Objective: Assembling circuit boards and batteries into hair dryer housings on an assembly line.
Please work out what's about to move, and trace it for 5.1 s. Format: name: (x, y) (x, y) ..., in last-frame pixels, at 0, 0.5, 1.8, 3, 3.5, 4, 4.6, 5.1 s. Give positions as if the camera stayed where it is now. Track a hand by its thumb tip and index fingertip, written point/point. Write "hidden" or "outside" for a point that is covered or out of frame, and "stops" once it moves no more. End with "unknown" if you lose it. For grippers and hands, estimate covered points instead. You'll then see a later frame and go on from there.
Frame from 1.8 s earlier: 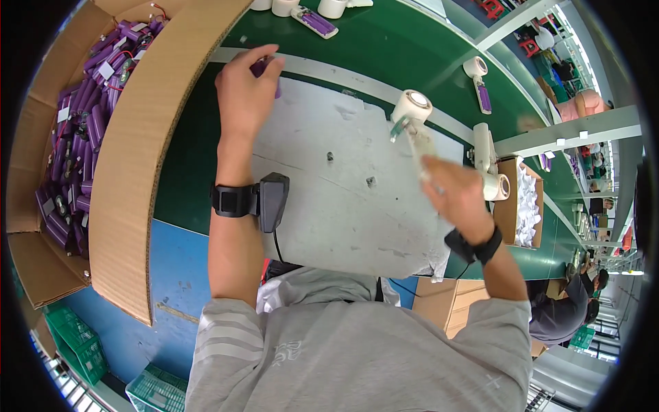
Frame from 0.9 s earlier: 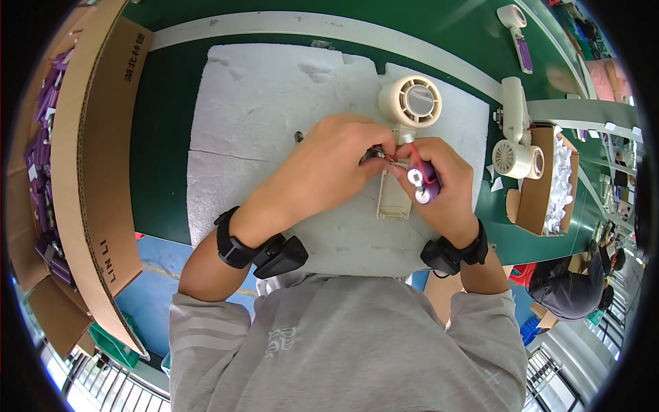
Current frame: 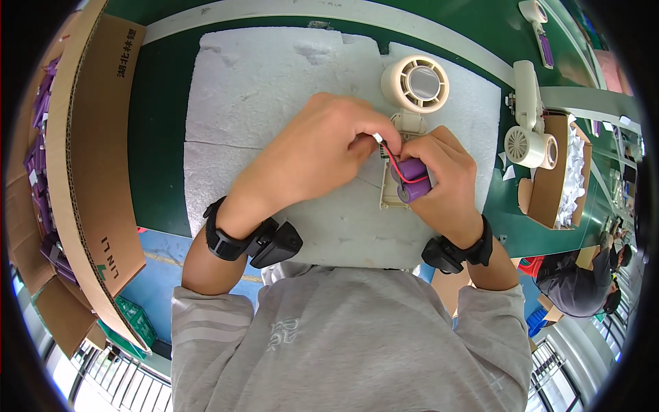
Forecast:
purple battery pack with wires: (412, 179) (463, 165) (440, 165) (438, 170) (440, 167) (445, 161) (444, 158) (452, 164)
small green circuit board: (384, 149) (378, 138) (377, 132) (395, 128) (407, 132) (414, 130) (415, 130) (412, 135)
left hand: (364, 153)/(387, 146) (379, 153)/(390, 146) (381, 151)/(396, 140) (378, 146)/(398, 120) (389, 144)/(404, 123) (383, 140)/(403, 123) (382, 139)/(401, 126) (388, 155)/(409, 128)
right hand: (398, 164)/(403, 157) (423, 161)/(433, 149) (404, 152)/(402, 140) (400, 154)/(400, 144) (405, 145)/(418, 116) (409, 142)/(422, 114) (409, 142)/(421, 117) (421, 144)/(428, 129)

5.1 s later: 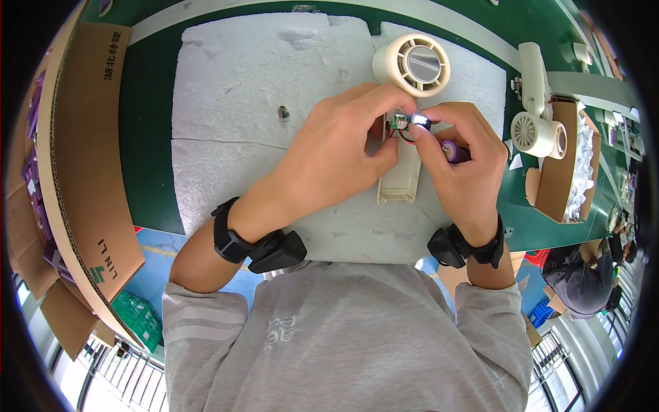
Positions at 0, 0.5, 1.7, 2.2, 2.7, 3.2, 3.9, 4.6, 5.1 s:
purple battery pack with wires: (454, 152) (452, 152) (441, 154) (446, 154) (446, 154) (446, 154) (433, 152) (431, 155) (440, 154)
small green circuit board: (410, 122) (407, 126) (407, 134) (401, 126) (401, 131) (406, 125) (396, 122) stops
cream hair dryer housing: hidden hidden outside outside (536, 8) (511, 105) (514, 111) stops
left hand: (385, 143)/(406, 114) (386, 143)/(398, 118) (375, 135)/(406, 130) (377, 137)/(411, 121) (387, 146)/(416, 131) (391, 137)/(418, 119) (378, 131)/(404, 116) (385, 134)/(404, 119) (385, 131)/(404, 116)
right hand: (420, 131)/(427, 115) (416, 135)/(420, 116) (409, 140)/(427, 117) (510, 30)/outside outside (511, 158)/(511, 112) (449, 169)/(453, 159) (454, 168)/(456, 161) (482, 164)/(486, 155)

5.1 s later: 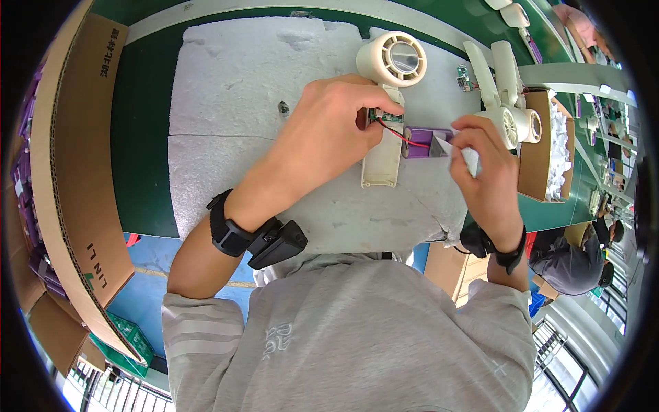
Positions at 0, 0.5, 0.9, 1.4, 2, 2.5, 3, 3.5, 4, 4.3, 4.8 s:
cream hair dryer housing: (388, 99) (388, 99) (388, 99) (388, 99) (388, 101) (389, 100) (377, 106) (371, 92) outside stops
purple battery pack with wires: (426, 143) (416, 142) (422, 187) (416, 189) (387, 170) (385, 163) (369, 165) (363, 134) outside stops
small green circuit board: (386, 114) (384, 115) (388, 120) (395, 119) (394, 116) (394, 106) (394, 98) (394, 90) hidden hidden hidden
cream hair dryer housing: (491, 101) (491, 101) (491, 101) (491, 101) (491, 101) (491, 101) (491, 101) (491, 101) (488, 97) (480, 94) (403, 84)
left hand: (375, 125)/(392, 110) (371, 125)/(391, 108) (376, 131)/(393, 111) (383, 127)/(393, 112) (372, 124)/(398, 109) (373, 125)/(398, 110) (373, 152)/(393, 109) (366, 124)/(387, 74) (346, 73)/(347, 50) (322, 44)/(325, 27) (196, 389)/(137, 380)
right hand: (465, 150)/(468, 141) (430, 153)/(424, 112) (427, 212)/(404, 142) (419, 218)/(408, 139) (389, 195)/(389, 151) (386, 185)/(390, 157) (379, 181)/(388, 122) (383, 153)/(397, 99) (482, 132)/(499, 95) (471, 137)/(486, 101) (418, 124)/(437, 62)

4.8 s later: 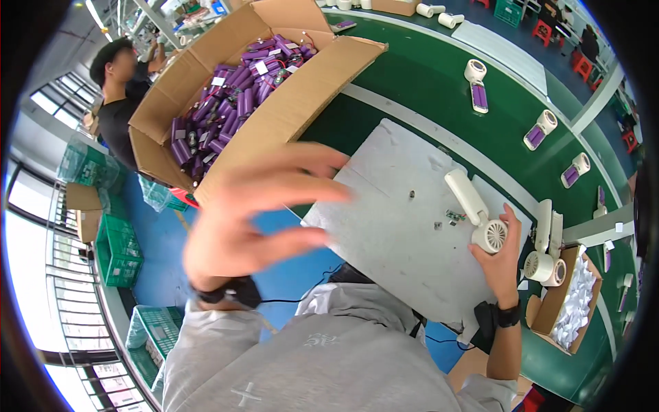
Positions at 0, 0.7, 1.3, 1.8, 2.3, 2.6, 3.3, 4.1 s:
left hand: (329, 227)/(347, 184) (282, 75)/(269, 76) (268, 96)/(269, 74) (252, 109)/(261, 88) (250, 116)/(261, 97) (256, 116)/(263, 100) (252, 116)/(263, 97) (260, 77)/(260, 89)

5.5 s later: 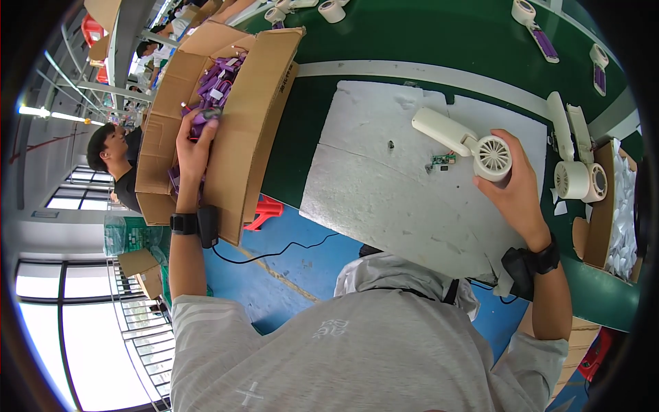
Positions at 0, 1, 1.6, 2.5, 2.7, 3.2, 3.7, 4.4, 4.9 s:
handful of purple battery packs: (204, 119) (178, 114) (307, 110) (326, 112) (314, 120) stops
handful of purple battery packs: hidden hidden hidden hidden hidden hidden hidden (207, 125) (208, 107)
left hand: (210, 119)/(204, 110) (189, 108)/(178, 104) (304, 112)/(315, 100) (328, 124)/(320, 93) (336, 157)/(325, 110) (194, 95)/(183, 87) (215, 109)/(180, 112) (216, 111)/(191, 109) (217, 112)/(202, 110)

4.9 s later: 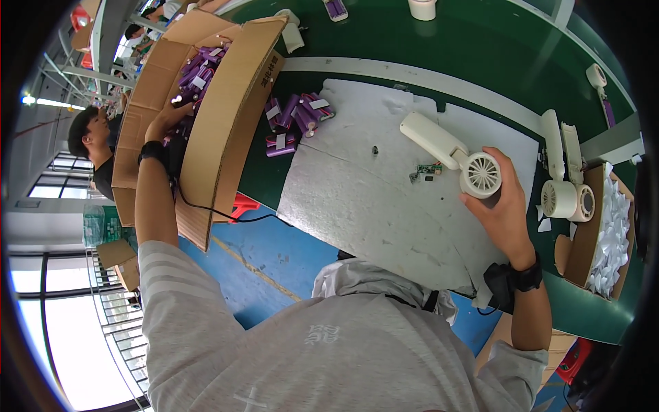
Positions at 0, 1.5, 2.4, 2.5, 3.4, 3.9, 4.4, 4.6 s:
cream hair dryer housing: (456, 157) (452, 154) (449, 153) (451, 153) (481, 142) (534, 150) (529, 164) (529, 164)
handful of purple battery packs: (183, 102) (175, 106) (287, 120) (276, 105) (269, 127) stops
left hand: (192, 107)/(177, 105) (181, 110)/(174, 95) (310, 139)/(304, 105) (295, 119)/(283, 90) (159, 115)/(151, 98) (180, 148)/(168, 144) (177, 156)/(165, 154) (173, 155)/(165, 150)
right hand: (466, 197)/(483, 148) (465, 192)/(482, 143) (462, 192)/(479, 145) (462, 192)/(479, 144) (477, 175)/(503, 142) (515, 162)/(543, 136) (536, 160)/(557, 119) outside

